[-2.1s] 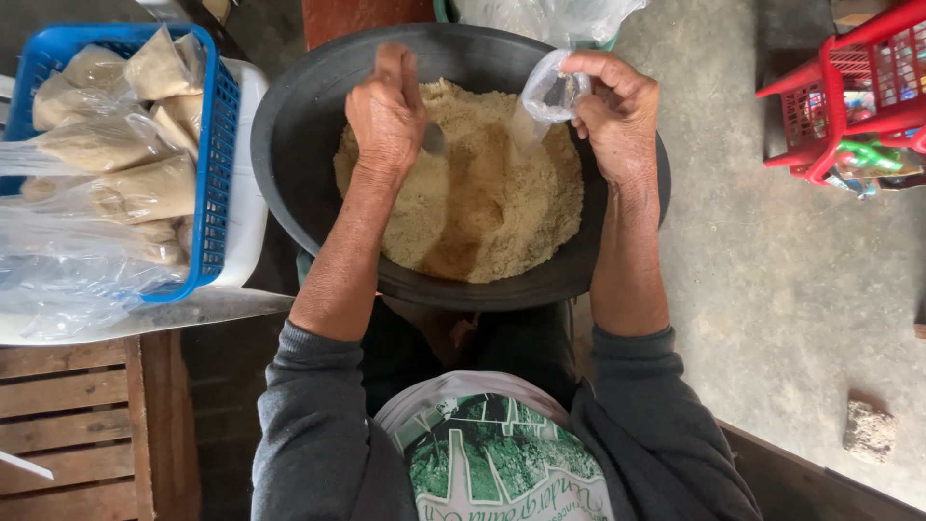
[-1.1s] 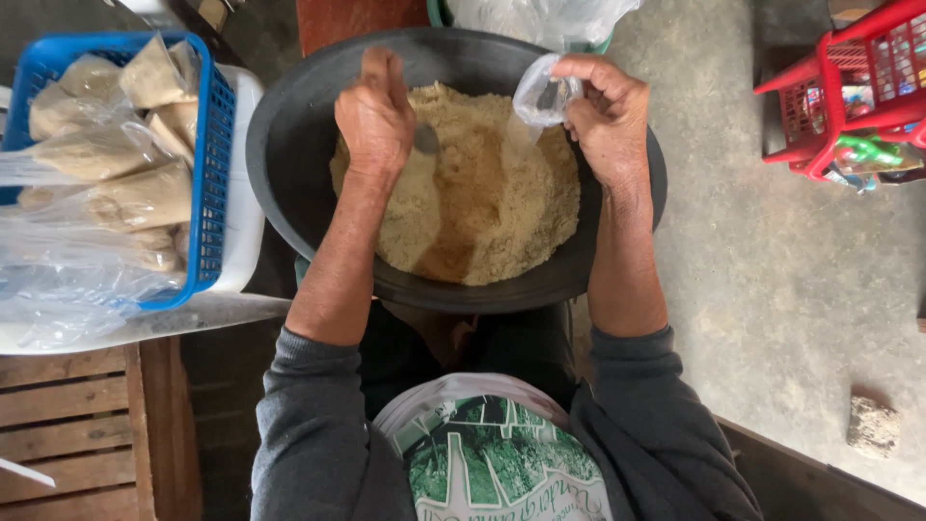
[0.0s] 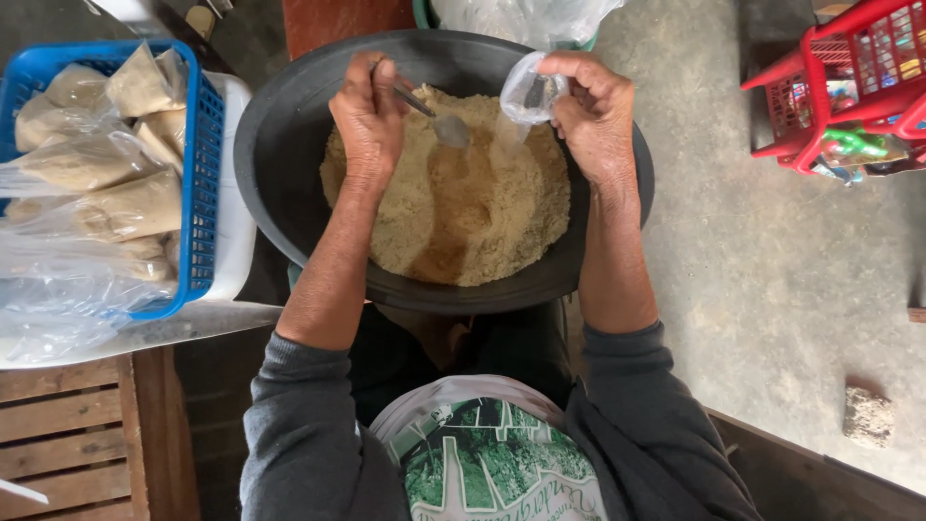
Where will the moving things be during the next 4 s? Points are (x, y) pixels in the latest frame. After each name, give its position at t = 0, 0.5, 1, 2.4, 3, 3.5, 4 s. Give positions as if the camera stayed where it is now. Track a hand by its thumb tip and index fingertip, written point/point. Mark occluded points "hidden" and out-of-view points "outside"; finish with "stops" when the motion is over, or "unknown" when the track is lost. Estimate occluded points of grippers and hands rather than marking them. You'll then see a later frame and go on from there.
metal spoon: (425, 110) (440, 139) (420, 150) hidden (385, 86) (415, 125) (431, 152)
left hand: (389, 65)/(390, 63) (426, 101)/(425, 121) (377, 86)/(385, 106) (547, 135)/(541, 147) (329, 27)/(335, 42) (395, 80)/(392, 82) (406, 106)/(410, 122)
right hand: (563, 99)/(541, 69) (566, 100)/(546, 65) (548, 120)/(524, 76) (504, 159)/(479, 122) (550, 125)/(528, 80) stops

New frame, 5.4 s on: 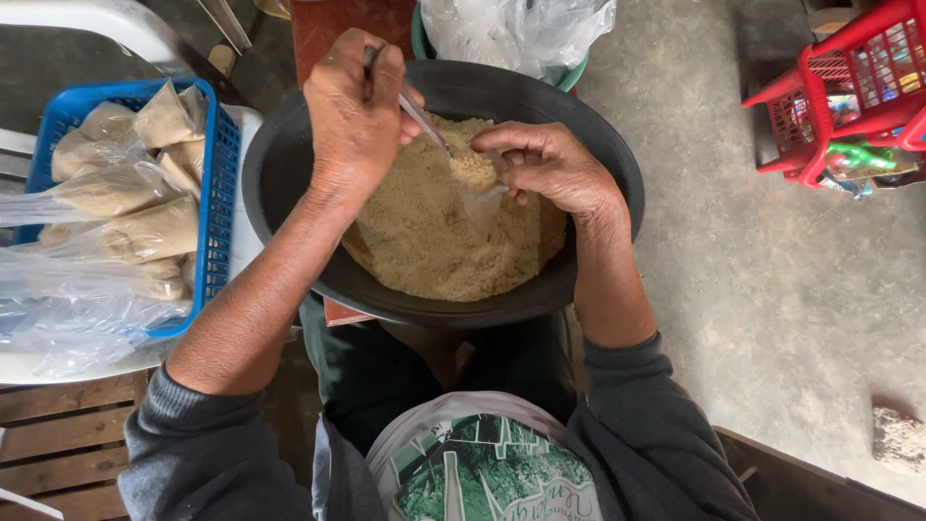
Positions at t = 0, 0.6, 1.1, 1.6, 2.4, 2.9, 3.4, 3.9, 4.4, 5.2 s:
metal spoon: (431, 132) (536, 143) (381, 129) (426, 196) (411, 155) (423, 184) (388, 170) (412, 117) (545, 126) (334, 138)
small clear plastic bag: (482, 192) (473, 221) (493, 155) (489, 159) (495, 153) (493, 159) (492, 159) (486, 181) (486, 208) (486, 171)
left hand: (391, 48)/(399, 70) (582, 132)/(560, 99) (339, 24)/(362, 75) (427, 136)/(420, 143) (397, 118)/(398, 132) (403, 148)/(409, 160) (338, 117)/(351, 129) (339, 28)/(362, 53) (592, 120)/(547, 103) (266, 79)/(279, 99)
right hand: (507, 176)/(474, 147) (508, 186)/(509, 182) (514, 157)/(494, 119) (518, 154)/(492, 118) (526, 152)/(499, 114) (526, 154)/(498, 115) (519, 151)/(495, 116) (506, 163)/(481, 133) (501, 179)/(501, 163) (514, 158)/(486, 128)

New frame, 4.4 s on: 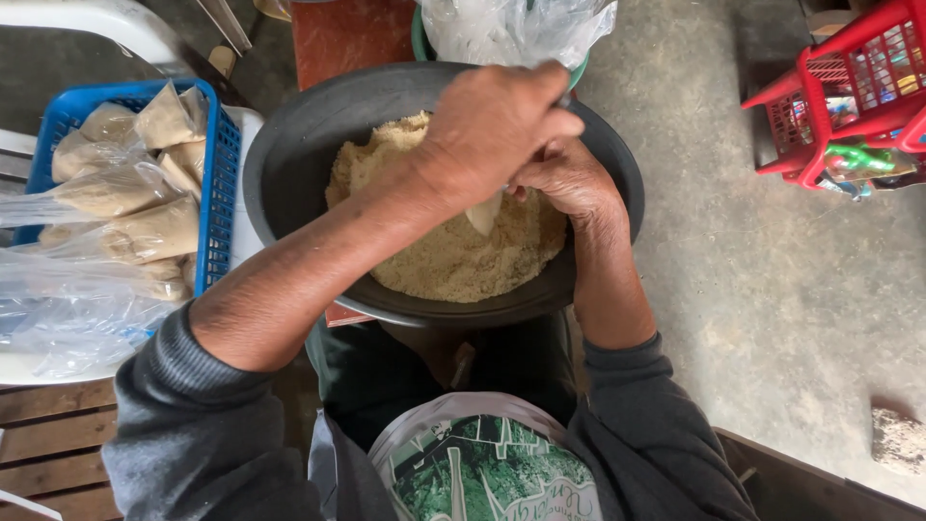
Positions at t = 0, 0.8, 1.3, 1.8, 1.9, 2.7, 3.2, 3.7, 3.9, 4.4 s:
metal spoon: (543, 127) (333, 139) (267, 153) (325, 157) (343, 166) (391, 164) (421, 195) (404, 194) (394, 186) (414, 121)
small clear plastic bag: (485, 208) (484, 172) (482, 172) (484, 165) (485, 165) (491, 163) (490, 164) (491, 166) (491, 173) (488, 187)
left hand: (589, 121)/(544, 104) (266, 80)/(279, 100) (180, 134)/(185, 139) (276, 103)/(272, 115) (309, 110)/(307, 122) (371, 117)/(372, 124) (408, 155)/(409, 170) (373, 150)/(371, 165) (345, 130)/(355, 142) (349, 36)/(363, 52)
right hand: (500, 179)/(499, 164) (512, 158)/(484, 129) (510, 157)/(481, 125) (513, 152)/(486, 121) (515, 153)/(489, 120) (519, 154)/(494, 118) (518, 154)/(491, 120) (514, 154)/(492, 121) (512, 161)/(490, 123) (506, 166)/(483, 136)

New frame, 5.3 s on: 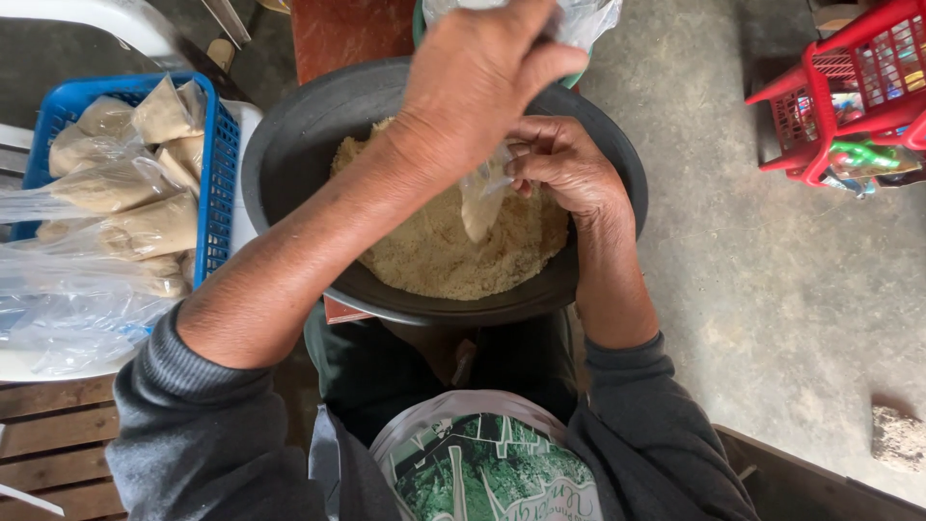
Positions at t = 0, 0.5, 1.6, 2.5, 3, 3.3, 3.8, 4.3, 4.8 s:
metal spoon: (407, 133) (407, 145) (419, 155) (402, 176) (376, 136) (400, 107) (464, 119) (423, 158) (395, 185)
small clear plastic bag: (483, 192) (490, 167) (493, 160) (492, 163) (491, 168) (489, 173) (487, 183) (479, 204) (490, 165)
left hand: (592, 61)/(538, 37) (407, 55)/(399, 66) (403, 119)/(403, 126) (372, 139)/(381, 149) (315, 68)/(328, 86) (332, 32)/(348, 47) (435, 30)/(456, 43) (576, 68)/(569, 21) (384, 103)/(385, 118)
right hand: (505, 170)/(483, 142) (513, 146)/(496, 116) (519, 139)/(502, 104) (515, 142)/(498, 109) (514, 150)/(492, 118) (507, 151)/(488, 121) (509, 159)/(486, 125) (507, 167)/(495, 137) (510, 147)/(494, 117)

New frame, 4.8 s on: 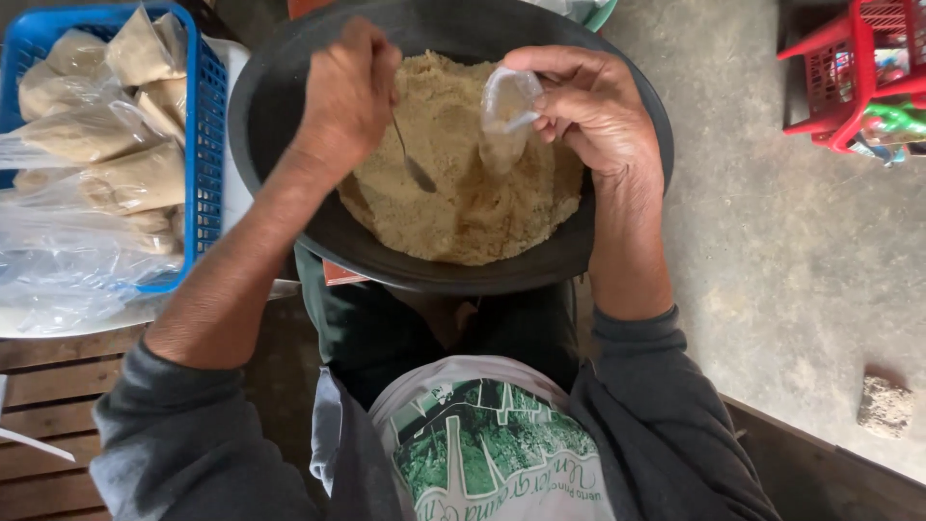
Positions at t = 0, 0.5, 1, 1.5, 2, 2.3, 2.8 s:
metal spoon: (401, 139) (417, 147) (427, 112) (415, 95) stops
small clear plastic bag: (506, 119) (506, 123) (503, 131) (490, 149) (480, 154) (479, 157) (496, 122)
left hand: (388, 42)/(388, 61) (424, 80)/(411, 81) (427, 91)/(424, 86) (467, 123)/(460, 140) (461, 120)/(447, 139) (462, 118)/(439, 141) (382, 106)/(369, 60)
right hand: (531, 99)/(514, 62) (527, 99)/(511, 67) (527, 113)/(504, 65) (506, 130)/(480, 83) (507, 153)/(485, 117) (507, 152)/(479, 106) (524, 114)/(500, 80)

